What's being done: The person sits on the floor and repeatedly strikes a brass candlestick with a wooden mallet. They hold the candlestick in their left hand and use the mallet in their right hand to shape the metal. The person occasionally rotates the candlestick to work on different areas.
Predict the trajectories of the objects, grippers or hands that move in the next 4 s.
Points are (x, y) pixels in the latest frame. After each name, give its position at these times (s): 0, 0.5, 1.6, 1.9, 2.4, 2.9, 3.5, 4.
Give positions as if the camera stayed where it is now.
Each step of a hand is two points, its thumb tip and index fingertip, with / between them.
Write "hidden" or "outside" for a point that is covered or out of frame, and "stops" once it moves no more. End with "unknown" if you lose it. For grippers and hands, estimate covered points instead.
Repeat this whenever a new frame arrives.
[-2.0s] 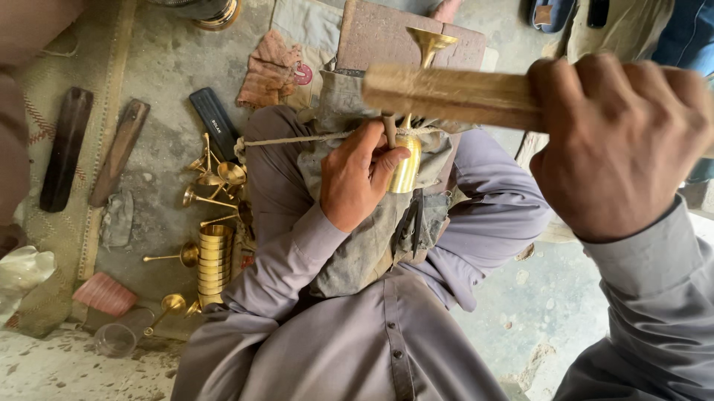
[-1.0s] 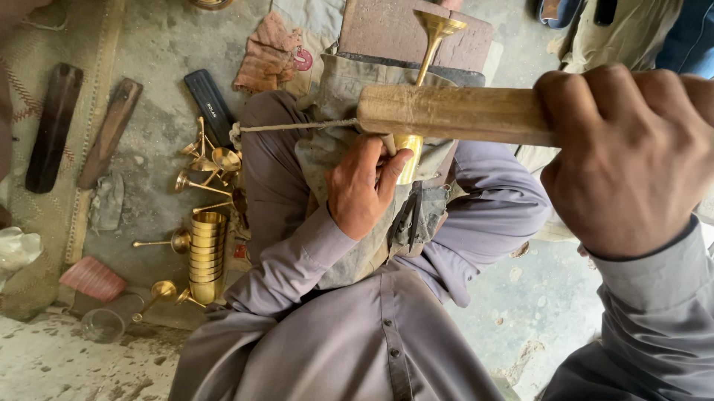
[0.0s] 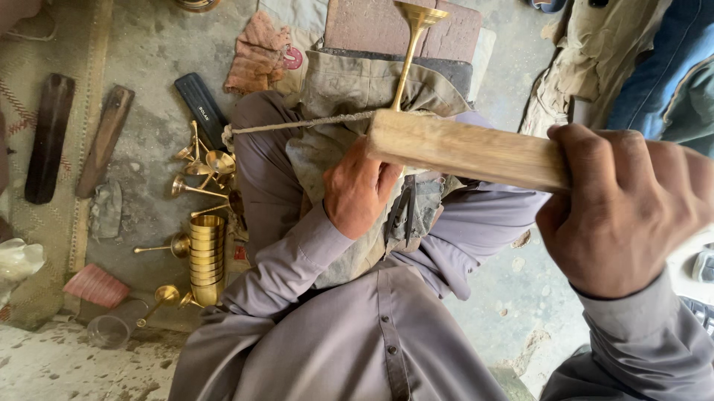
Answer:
brass goblet-shaped candlestick: (399, 102) (398, 117) (405, 103) (411, 106) (411, 108) (415, 106) (415, 115) (413, 122)
thick light wooden mallet block: (541, 164) (593, 161) (564, 140) (611, 123) (584, 156) (548, 185) (583, 170) (632, 71)
small engraving chisel: (376, 118) (376, 105) (424, 123) (427, 135) (433, 153) (426, 159) (392, 124) (406, 117)
left hand: (402, 159)/(390, 144) (395, 120)/(381, 92) (424, 152)/(428, 110) (425, 160)/(429, 122) (414, 169)/(431, 141) (401, 162)/(437, 145) (409, 142)/(392, 122) (416, 144)/(403, 112)
right hand: (591, 169)/(581, 148) (602, 210)/(623, 171) (583, 150)/(585, 123) (562, 167)/(579, 138) (544, 185)/(574, 151) (557, 196)/(582, 168) (595, 210)/(614, 172) (638, 149)/(661, 100)

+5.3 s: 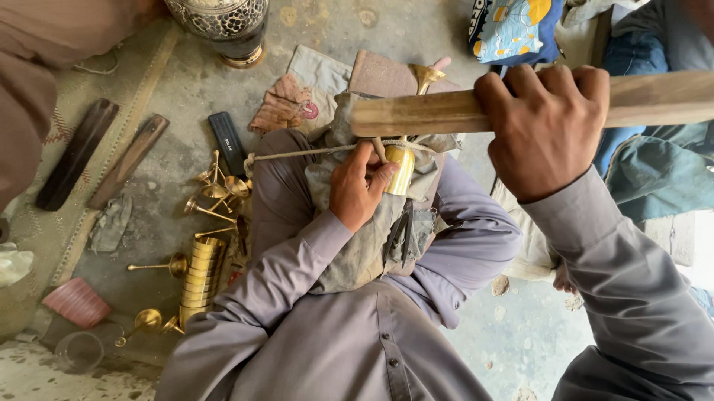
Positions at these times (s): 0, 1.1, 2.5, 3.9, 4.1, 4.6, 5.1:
brass goblet-shaped candlestick: (403, 141) (418, 135) (418, 142) (410, 152) stops
thick light wooden mallet block: (530, 107) (594, 140) (506, 230) (499, 108) (502, 104) (474, 105) (516, 109)
small engraving chisel: (380, 151) (424, 156) (412, 156) (375, 149) (374, 150) (369, 152) (392, 149)
left hand: (397, 163)/(380, 161) (428, 178)/(424, 148) (414, 173)/(412, 153) (390, 161)/(376, 160) (388, 159)/(373, 159) (388, 164)/(372, 162) (406, 165)/(390, 158)
right hand: (504, 100)/(499, 98) (544, 187)/(561, 166) (500, 253)/(517, 231) (493, 97)/(494, 97) (486, 96)/(489, 92) (464, 97)/(468, 91) (526, 134)/(532, 110)

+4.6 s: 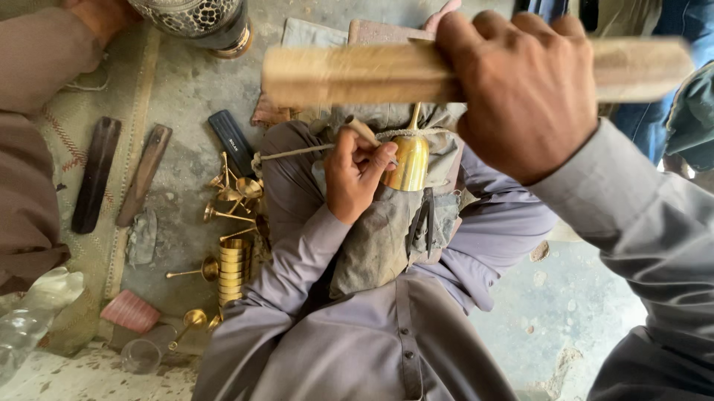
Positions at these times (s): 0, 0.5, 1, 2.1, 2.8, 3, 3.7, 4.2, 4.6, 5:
brass goblet-shaped candlestick: (414, 128) (411, 131) (414, 128) (405, 126) (409, 135) (414, 135) (410, 159) (410, 139) stops
thick light wooden mallet block: (480, 72) (537, 66) (458, 95) (398, 52) (536, 164) (541, 162) (531, 149) (532, 159) (562, 164) (562, 176)
small engraving chisel: (368, 136) (393, 131) (347, 132) (254, 177) (404, 150) (411, 148) (395, 155) (398, 155) (407, 151) (418, 168)
left hand: (391, 147)/(374, 146) (410, 147)/(392, 139) (366, 134)/(356, 121) (277, 183)/(264, 177) (407, 171)/(408, 144) (413, 167)/(417, 142) (404, 169)/(398, 151) (402, 172)/(401, 149) (410, 171)/(411, 144) (416, 184)/(425, 156)
right hand: (465, 64)/(470, 55) (552, 98)/(559, 66) (478, 129)/(485, 96) (411, 69)/(419, 41) (534, 194)/(551, 150) (557, 179)/(565, 142) (557, 156)/(558, 125) (558, 172)/(557, 155) (591, 171)/(591, 144) (562, 183)/(561, 168)

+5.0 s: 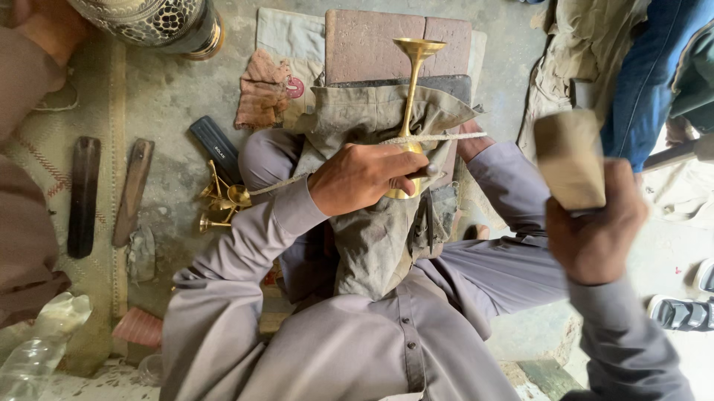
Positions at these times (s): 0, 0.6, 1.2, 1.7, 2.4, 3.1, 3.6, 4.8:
thick light wooden mallet block: (578, 173) (565, 259) hidden hidden hidden hidden hidden hidden
flat darker wooden mallet stick: hidden hidden hidden hidden (518, 132) (477, 96) (562, 188) (577, 223)
small engraving chisel: (417, 174) (419, 201) (326, 167) (320, 158) (360, 160) (369, 162) (435, 178) (432, 186)
left hand: (416, 190)/(425, 161) (398, 184)/(423, 190) (346, 172)/(336, 163) (343, 166)/(329, 158) (385, 166)/(368, 161) (391, 174)/(376, 168) (428, 191)/(445, 164) (417, 193)/(434, 184)
right hand: (577, 180)/(577, 165) (520, 229)/(542, 220) (432, 109)/(423, 95) (440, 114)/(431, 105) (497, 184)/(538, 126) (497, 89)/(483, 70) (568, 203)/(568, 179) (544, 232)/(572, 206)

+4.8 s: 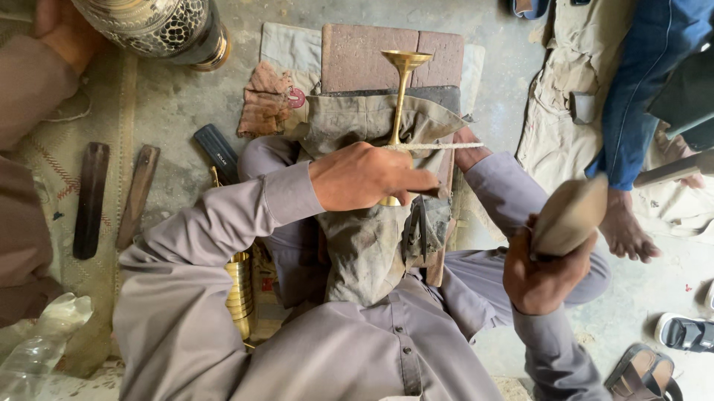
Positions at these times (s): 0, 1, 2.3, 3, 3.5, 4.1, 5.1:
brass goblet-shaped candlestick: (395, 136) (394, 161) (394, 134) (394, 135) (389, 133) stops
flat darker wooden mallet stick: (563, 225) (523, 143) (517, 148) (522, 170) (435, 179) (463, 213) (524, 163)
small engraving chisel: (424, 189) (384, 164) hidden hidden (347, 171) (344, 171) (375, 156)
left hand: (410, 196)/(426, 186) (397, 182)/(381, 163) (381, 192)/(367, 189) (386, 191)/(374, 174) (364, 186)/(353, 167) (361, 184)/(350, 170) (391, 170)/(379, 145)
right hand: (533, 235)/(557, 208) (533, 142)/(520, 109) (417, 138)/(435, 118) (492, 163)/(513, 156) (424, 225)/(414, 173) (468, 204)/(456, 185) (547, 172)/(539, 136)

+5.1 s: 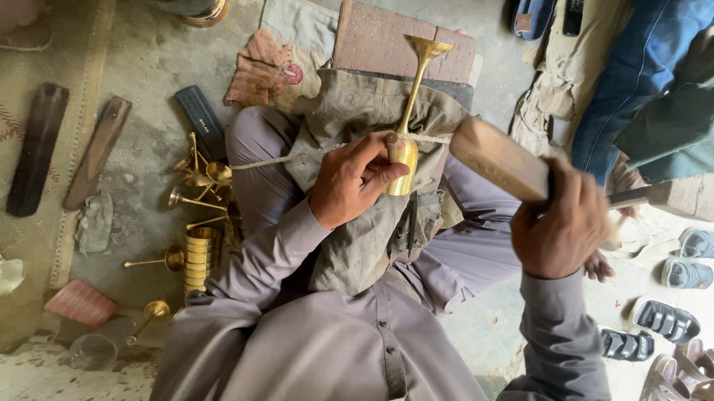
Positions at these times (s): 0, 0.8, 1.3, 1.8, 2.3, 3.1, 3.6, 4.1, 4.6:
brass goblet-shaped candlestick: (405, 127) (410, 129) (407, 129) (407, 127) (404, 165) (404, 126) stops
flat darker wooden mallet stick: (530, 182) (543, 201) (527, 224) (562, 172) (522, 148) (417, 47) (474, 123) (480, 239) (441, 258)
small engraving chisel: (393, 151) (440, 170) (430, 181) (399, 147) (365, 154) (319, 162) (340, 155) (344, 161) (424, 266)
left hand: (407, 168)/(398, 141) (435, 191)/(446, 167) (429, 185)/(439, 177) (408, 171)/(398, 147) (402, 173)/(395, 159) (339, 169)/(325, 153) (352, 166)/(344, 149) (355, 173)/(351, 156) (408, 258)/(424, 252)
right hand: (549, 193)/(550, 158) (552, 206)/(566, 183) (535, 233)/(540, 208) (565, 184)/(577, 162) (532, 143)/(531, 129) (439, 23)/(427, 1) (463, 132)/(489, 107) (459, 251)/(482, 249) (473, 235)/(454, 226)

